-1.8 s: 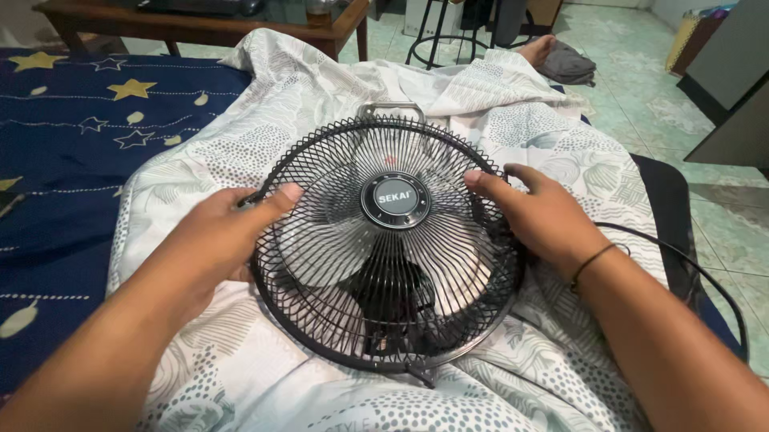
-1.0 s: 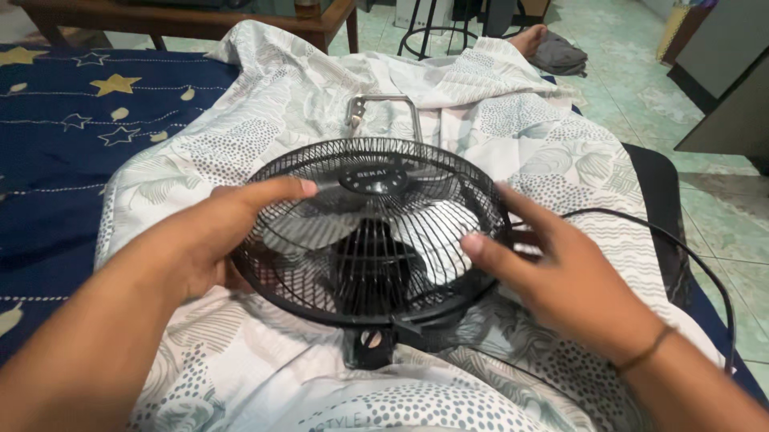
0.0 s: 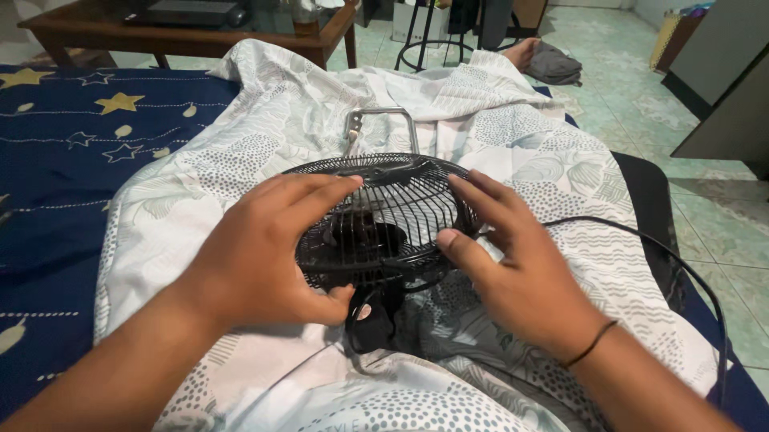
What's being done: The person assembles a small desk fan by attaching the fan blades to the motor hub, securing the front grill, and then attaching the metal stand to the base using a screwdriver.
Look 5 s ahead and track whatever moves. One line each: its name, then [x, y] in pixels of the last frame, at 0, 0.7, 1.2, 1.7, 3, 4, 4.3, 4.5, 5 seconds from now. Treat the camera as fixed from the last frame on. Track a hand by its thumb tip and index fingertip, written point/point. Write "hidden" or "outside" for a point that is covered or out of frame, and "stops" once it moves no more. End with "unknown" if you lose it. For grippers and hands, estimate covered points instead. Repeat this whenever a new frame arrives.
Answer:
black desk fan head: [375, 228] [369, 230] [370, 227] [361, 236] [412, 239] [434, 250] stops
left hand: [346, 293]/[359, 183] [352, 292]/[358, 184] [351, 288]/[355, 179] [348, 302]/[348, 197] [380, 82]/[403, 121] [427, 81]/[407, 128] [426, 81]/[412, 129] [422, 82]/[409, 130] [427, 92]/[395, 129]
right hand: [446, 244]/[455, 181] [418, 282]/[457, 180] [421, 261]/[446, 177] [407, 276]/[448, 194] [503, 150]/[483, 125] [591, 136]/[502, 148] [591, 136]/[504, 159] [575, 138]/[515, 163] [551, 138]/[494, 181]

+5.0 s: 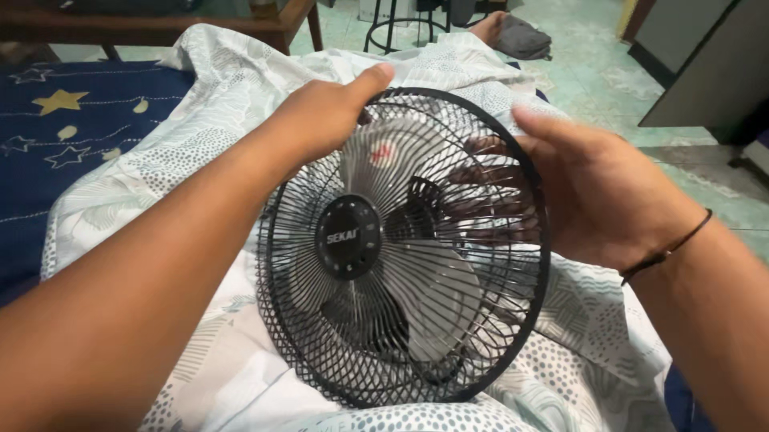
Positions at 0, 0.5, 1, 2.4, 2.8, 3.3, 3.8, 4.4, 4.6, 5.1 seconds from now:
black desk fan head: [402, 246] [379, 233] [332, 246] [338, 253] [328, 253] [342, 249] [359, 257] [354, 252] [346, 240] [345, 195]
left hand: [383, 73]/[355, 116] [224, 107]/[275, 164] [176, 124]/[239, 194] [125, 120]/[268, 169] [168, 172]/[248, 195] [193, 131]/[280, 174] [193, 120]/[286, 177] [228, 188]/[280, 210] [223, 166]/[276, 193] [199, 170]/[250, 184]
right hand: [512, 118]/[458, 167] [494, 132]/[459, 151] [405, 137]/[396, 165] [402, 145]/[386, 174] [427, 156]/[411, 179] [457, 107]/[438, 160] [448, 104]/[426, 133] [459, 142]/[428, 195] [461, 130]/[422, 173] [463, 127]/[435, 168]

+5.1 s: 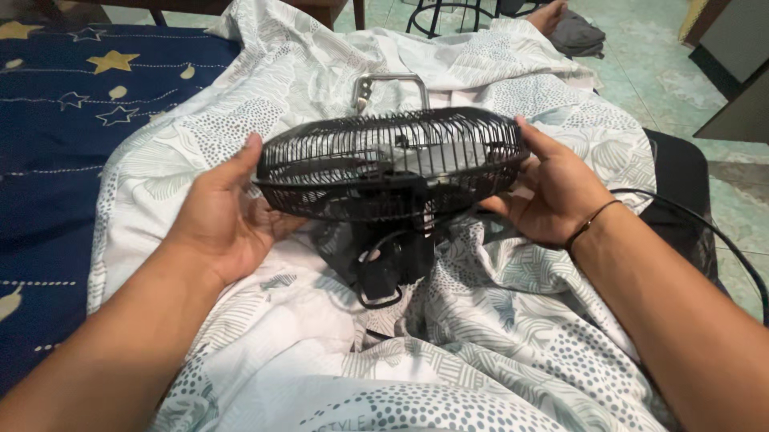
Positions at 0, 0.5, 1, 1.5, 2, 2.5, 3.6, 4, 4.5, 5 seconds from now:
black desk fan head: [390, 180] [385, 170] [347, 178] [331, 169] [288, 157] [252, 160] [336, 155] [371, 164] stops
left hand: [251, 140]/[297, 159] [264, 153]/[312, 177] [338, 87]/[295, 90] [267, 63]/[297, 73] [173, 38]/[197, 50] [126, 41]/[165, 53] [254, 27]/[265, 66] [286, 29]/[298, 61] [304, 36]/[314, 62] [312, 38]/[322, 60]
right hand: [521, 120]/[485, 160] [515, 115]/[478, 111] [339, 101]/[348, 30] [441, 243]/[433, 205] [371, 298]/[376, 301] [463, 303]/[464, 300] [435, 223]/[432, 244] [450, 247]/[435, 242] [456, 241]/[436, 242] [467, 221]/[446, 233]

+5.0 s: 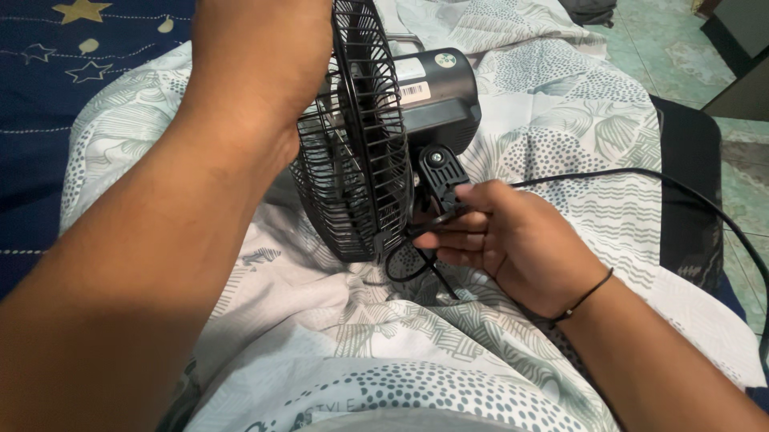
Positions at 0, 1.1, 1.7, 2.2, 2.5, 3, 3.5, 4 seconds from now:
black desk fan head: [375, 130] [363, 129] [355, 126] [346, 124] [331, 121] [270, 131] [267, 128] [281, 128]
chrome tube fan stand: [405, 40] [405, 40] [405, 40] [405, 40] [405, 40] [405, 40] [423, 77] [458, 61]
right hand: [473, 194]/[448, 207] [483, 188]/[431, 215] [475, 189]/[438, 216] [470, 192]/[452, 217] [467, 185]/[454, 208] [442, 74]/[445, 85] [432, 123]/[447, 129] [475, 20]/[464, 19]

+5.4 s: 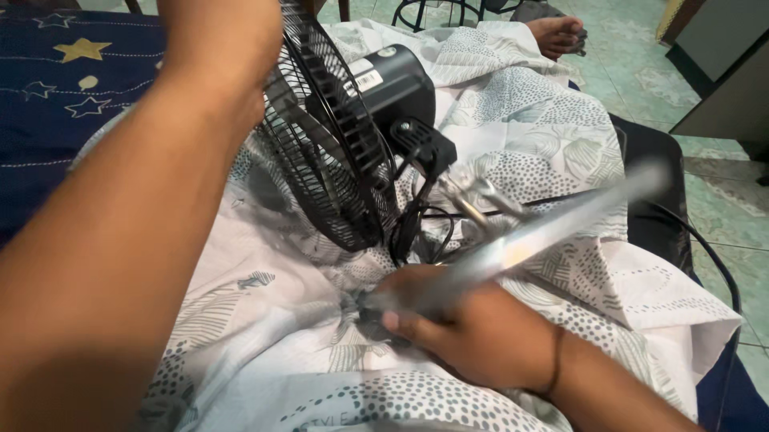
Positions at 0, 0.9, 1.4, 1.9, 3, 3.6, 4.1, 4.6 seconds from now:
black desk fan head: [342, 126] [338, 137] [322, 130] [328, 127] [313, 121] [304, 123] [308, 127] [297, 137]
chrome tube fan stand: [511, 246] [520, 324] [516, 317] [486, 273] [407, 216] [355, 210] [364, 207] [381, 252]
left hand: outside outside/[277, 3] outside outside outside/[220, 2] outside/[210, 15] [209, 4]/[209, 35] [210, 13]/[201, 28]
right hand: [388, 321]/[376, 309] [623, 235]/[610, 226] [506, 251]/[505, 233] [483, 196]/[482, 224] [460, 177]/[457, 202] [425, 170]/[424, 190] [421, 168]/[422, 190] [453, 164]/[444, 199]

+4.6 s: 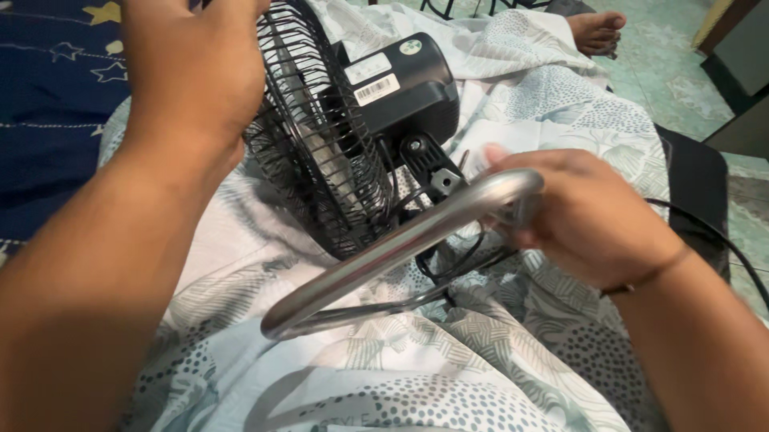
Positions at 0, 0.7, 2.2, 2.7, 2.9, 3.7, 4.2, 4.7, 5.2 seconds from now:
black desk fan head: [340, 120] [335, 116] [362, 62] [371, 141] [366, 148] [373, 139] [380, 148] [419, 101] [380, 126]
chrome tube fan stand: [408, 246] [371, 237] [509, 199] [494, 257] [493, 258] [478, 247] [477, 243] [509, 208] [525, 213]
left hand: outside outside/[246, 8] [275, 70]/[274, 39] [307, 127]/[304, 115] [303, 134]/[288, 134] [472, 133]/[451, 164] [406, 149]/outside [395, 132]/outside [345, 183]/[257, 85]
right hand: [497, 162]/[482, 198] [451, 174]/[442, 209] [459, 178]/[499, 171] [457, 235]/[487, 227] [438, 239]/[497, 239] [508, 228]/[481, 178] [512, 215]/[483, 177] [517, 190]/[508, 165] [537, 238]/[587, 213]

